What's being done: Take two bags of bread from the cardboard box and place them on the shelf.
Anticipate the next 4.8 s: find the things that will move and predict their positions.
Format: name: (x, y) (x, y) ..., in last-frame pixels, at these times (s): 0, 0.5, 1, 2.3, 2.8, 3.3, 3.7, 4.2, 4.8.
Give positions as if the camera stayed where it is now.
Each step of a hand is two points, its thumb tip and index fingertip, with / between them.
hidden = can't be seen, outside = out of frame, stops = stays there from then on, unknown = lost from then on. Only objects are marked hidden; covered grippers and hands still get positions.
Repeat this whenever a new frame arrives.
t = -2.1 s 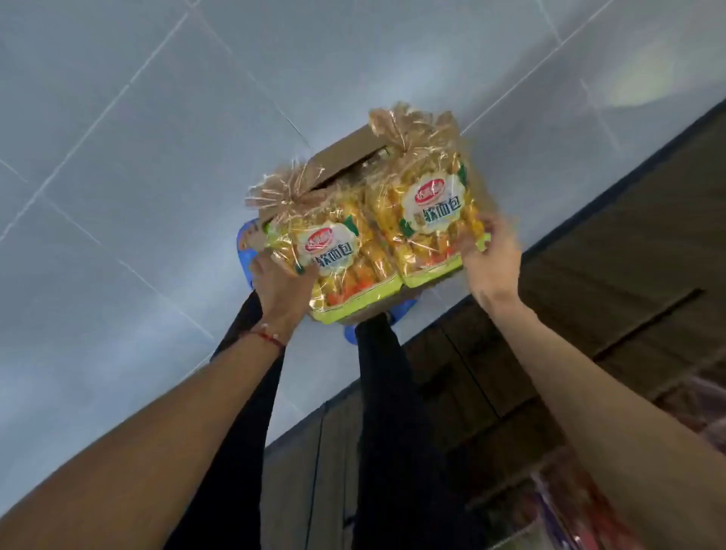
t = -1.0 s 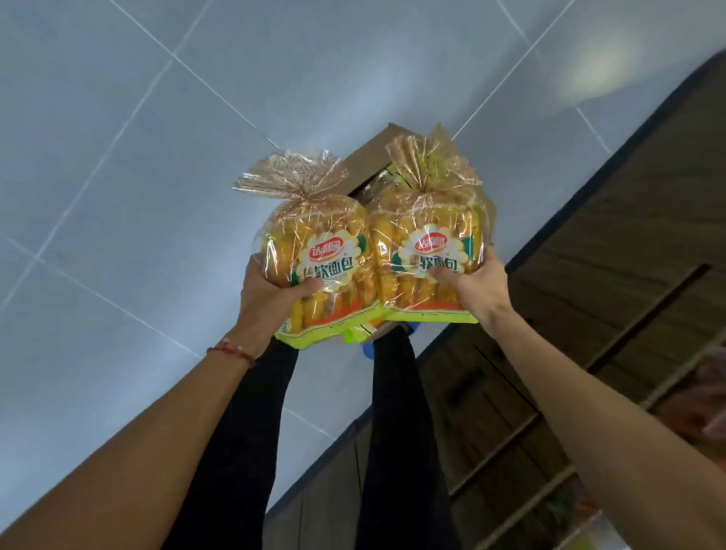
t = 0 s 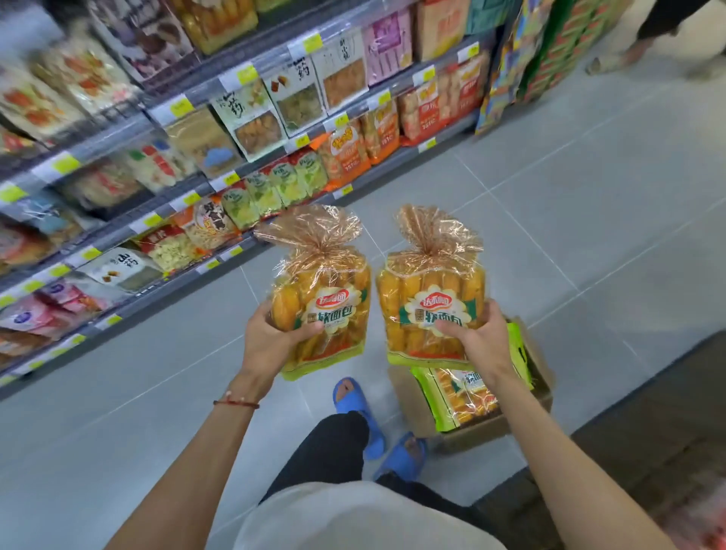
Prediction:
gold-tied bread bag: (324, 310) (245, 179) (235, 66) outside outside outside stops
gold-tied bread bag: (431, 306) (370, 170) (347, 72) outside outside outside outside stops
left hand: (326, 326)/(301, 300) (241, 186)/(215, 168) (222, 56)/(211, 61) outside outside outside outside (331, 11)/(333, 8) (370, 153)/(378, 149)
right hand: (435, 324)/(461, 300) (363, 178)/(395, 153) (341, 65)/(376, 52) outside outside outside outside (382, 21)/(381, 14) (399, 187)/(404, 185)

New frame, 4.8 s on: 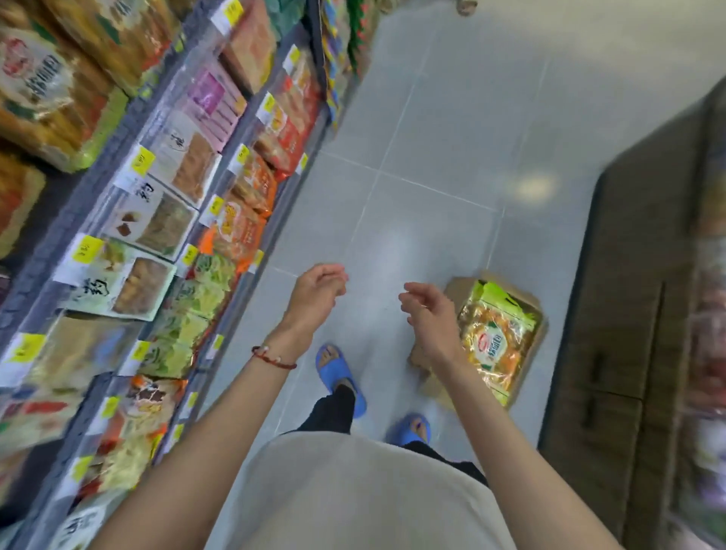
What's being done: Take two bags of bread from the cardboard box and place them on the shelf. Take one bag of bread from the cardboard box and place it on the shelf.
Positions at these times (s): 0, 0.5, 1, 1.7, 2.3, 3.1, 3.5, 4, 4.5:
green-edged flat bread pack: (495, 340) (495, 340) (495, 340) (495, 340) (499, 335) (484, 331) (513, 376) (447, 444) (66, 373)
left hand: (343, 280)/(346, 269) (489, 423)/(489, 412) (507, 393)/(511, 391) (503, 381)/(489, 384) (481, 361)/(463, 373) (440, 346)/(419, 347) (447, 396)/(423, 395) (376, 501)/(324, 524) outside
right hand: (403, 299)/(400, 290) (568, 441)/(564, 428) (585, 393)/(579, 385) (546, 318)/(542, 310) (503, 320)/(500, 305) (503, 319)/(503, 301) (523, 334)/(517, 302) (472, 343)/(459, 294) (204, 275)/(216, 185)

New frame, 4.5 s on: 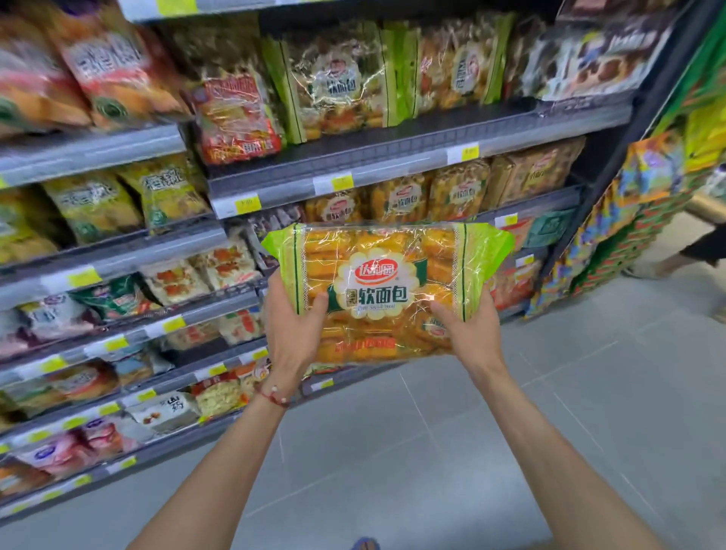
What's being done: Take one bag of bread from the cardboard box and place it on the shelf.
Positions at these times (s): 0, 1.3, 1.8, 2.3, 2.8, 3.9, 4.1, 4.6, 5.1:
green-edged flat bread pack: (380, 289) (346, 95) stops
left hand: (326, 292)/(282, 267) (311, 96)/(279, 90) (318, 95)/(281, 87) (392, 155)/(393, 140) (473, 360)/(483, 349) outside outside outside outside
right hand: (436, 303)/(468, 277) (377, 107)/(401, 99) (382, 100)/(402, 85) (420, 160)/(422, 150) (506, 395)/(511, 382) outside outside outside outside

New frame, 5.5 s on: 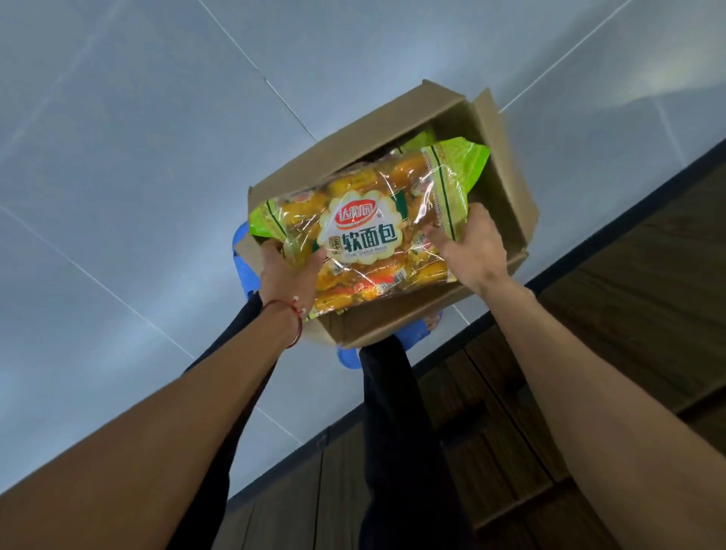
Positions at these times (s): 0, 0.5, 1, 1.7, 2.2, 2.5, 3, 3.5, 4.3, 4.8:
green-edged flat bread pack: (363, 230) (167, 265) hidden hidden hidden hidden hidden hidden hidden hidden
left hand: (323, 246)/(290, 242) (13, 248)/(7, 214) unknown
right hand: (422, 225)/(455, 219) (322, 291)/(406, 259) unknown

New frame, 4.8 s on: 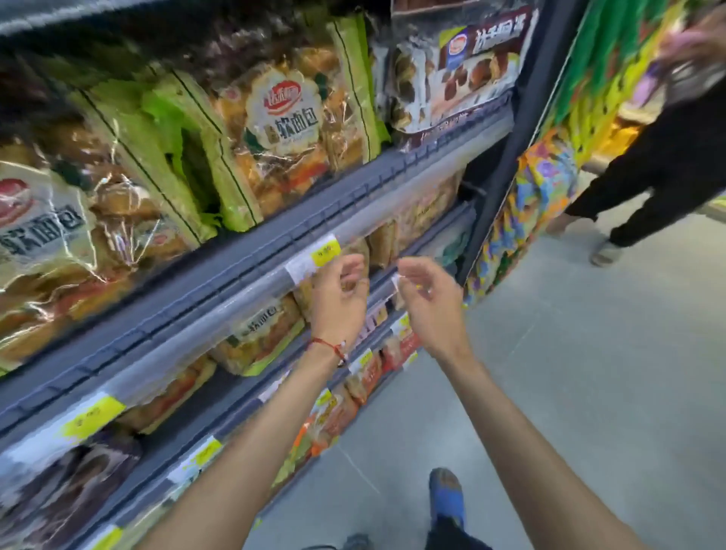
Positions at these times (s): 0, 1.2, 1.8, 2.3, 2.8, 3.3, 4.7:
left hand: (359, 283)/(363, 261) outside outside outside outside outside outside
right hand: (401, 283)/(395, 269) outside outside outside outside outside outside

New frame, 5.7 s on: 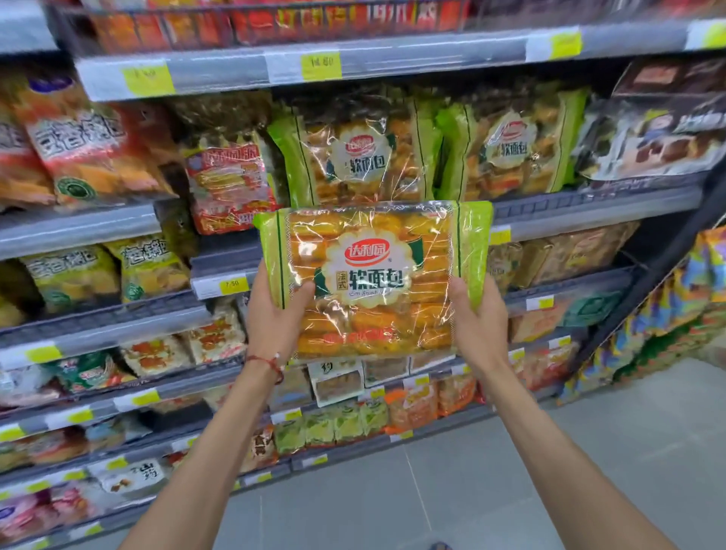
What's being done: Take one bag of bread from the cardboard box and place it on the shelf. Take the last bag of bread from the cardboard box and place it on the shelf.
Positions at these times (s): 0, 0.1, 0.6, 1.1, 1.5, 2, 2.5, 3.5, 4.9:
green-edged flat bread pack: (372, 278) (378, 250) (369, 160) (370, 181) (373, 187) (373, 187) (373, 187) hidden hidden
left hand: (313, 278)/(280, 248) (323, 251)/(299, 224) (324, 164)/(309, 154) (328, 180)/(295, 161) (333, 205)/(305, 192) (387, 317)/(391, 303) (430, 543)/(442, 530) outside outside
right hand: (458, 275)/(456, 274) (459, 244)/(455, 245) (439, 146)/(446, 143) (433, 177)/(434, 171) (452, 198)/(453, 188) (447, 325)/(443, 312) outside outside outside

